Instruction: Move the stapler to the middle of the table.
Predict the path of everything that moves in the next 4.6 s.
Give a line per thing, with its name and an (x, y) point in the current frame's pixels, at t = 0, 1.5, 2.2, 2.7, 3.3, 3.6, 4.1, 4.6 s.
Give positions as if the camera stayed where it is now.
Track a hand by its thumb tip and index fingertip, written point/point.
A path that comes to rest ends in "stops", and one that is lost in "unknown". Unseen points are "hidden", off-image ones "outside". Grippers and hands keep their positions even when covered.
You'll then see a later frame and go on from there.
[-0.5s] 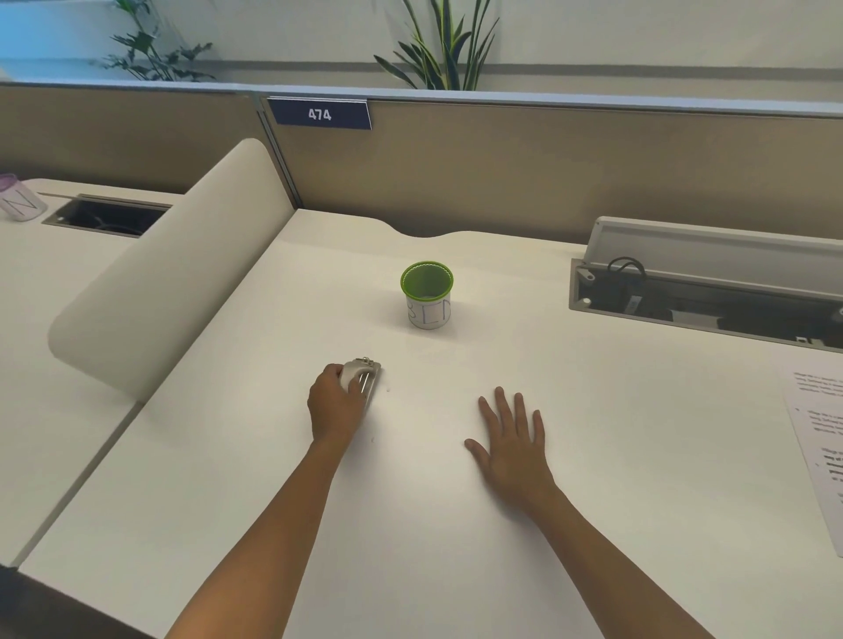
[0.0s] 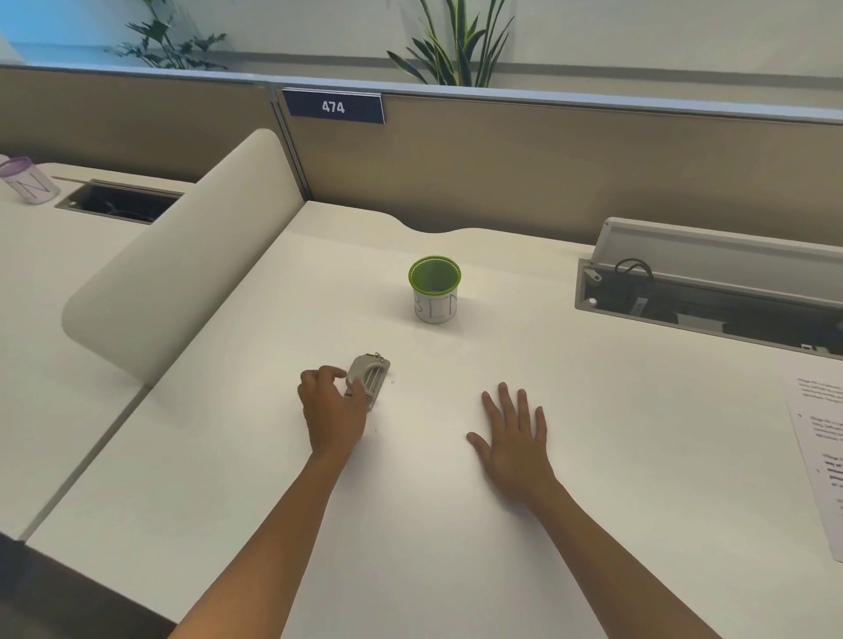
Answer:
left hand: (356, 384)/(347, 379) (372, 429)/(375, 432) (377, 427)/(377, 423) (374, 425)/(377, 428) (360, 408)/(368, 406) (360, 307)/(366, 305) (418, 266)/(425, 260) (412, 279)/(404, 274)
right hand: (473, 430)/(488, 392) (398, 376)/(400, 379) (408, 385)/(410, 385) (412, 381)/(413, 381) (416, 379)/(411, 380) (432, 381)/(432, 383) (428, 379)/(426, 378) (415, 385)/(411, 383)

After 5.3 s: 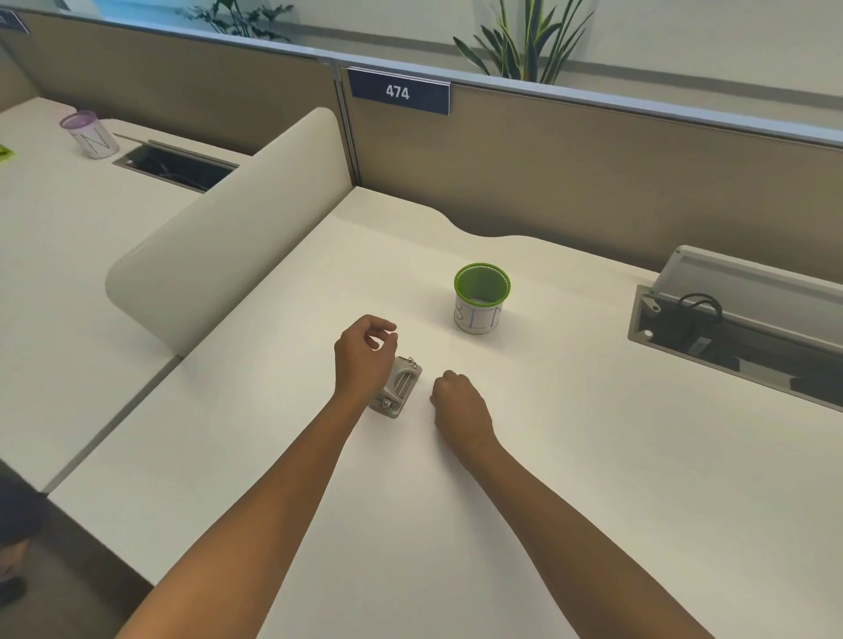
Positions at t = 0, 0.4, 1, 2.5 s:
left hand: (391, 337)/(395, 333) (384, 357)/(390, 352) (386, 367)/(392, 362) (394, 366)/(404, 360)
right hand: (448, 393)/(442, 398) (454, 393)/(444, 395) (451, 384)/(449, 395) (509, 280)/(503, 280)

